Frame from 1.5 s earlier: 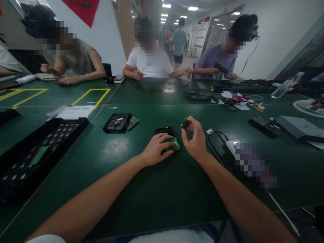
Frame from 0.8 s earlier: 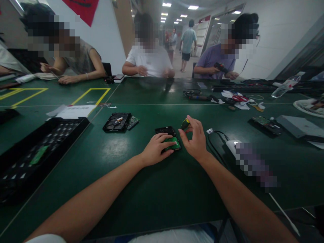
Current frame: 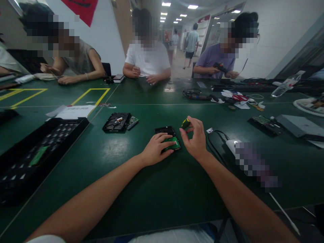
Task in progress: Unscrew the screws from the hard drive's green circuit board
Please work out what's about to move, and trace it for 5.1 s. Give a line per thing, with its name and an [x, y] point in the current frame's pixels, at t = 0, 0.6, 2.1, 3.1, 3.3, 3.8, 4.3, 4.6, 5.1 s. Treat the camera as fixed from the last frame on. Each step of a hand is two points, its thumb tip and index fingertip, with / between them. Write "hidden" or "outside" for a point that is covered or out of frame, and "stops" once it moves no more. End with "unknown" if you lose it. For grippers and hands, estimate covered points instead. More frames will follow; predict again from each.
left hand: [172, 151]/[176, 143] [172, 151]/[177, 143] [172, 151]/[176, 144] [172, 151]/[177, 143] [172, 151]/[176, 143] [172, 151]/[176, 136] [172, 151]/[173, 130] [172, 151]/[174, 134] [172, 151]/[175, 135]

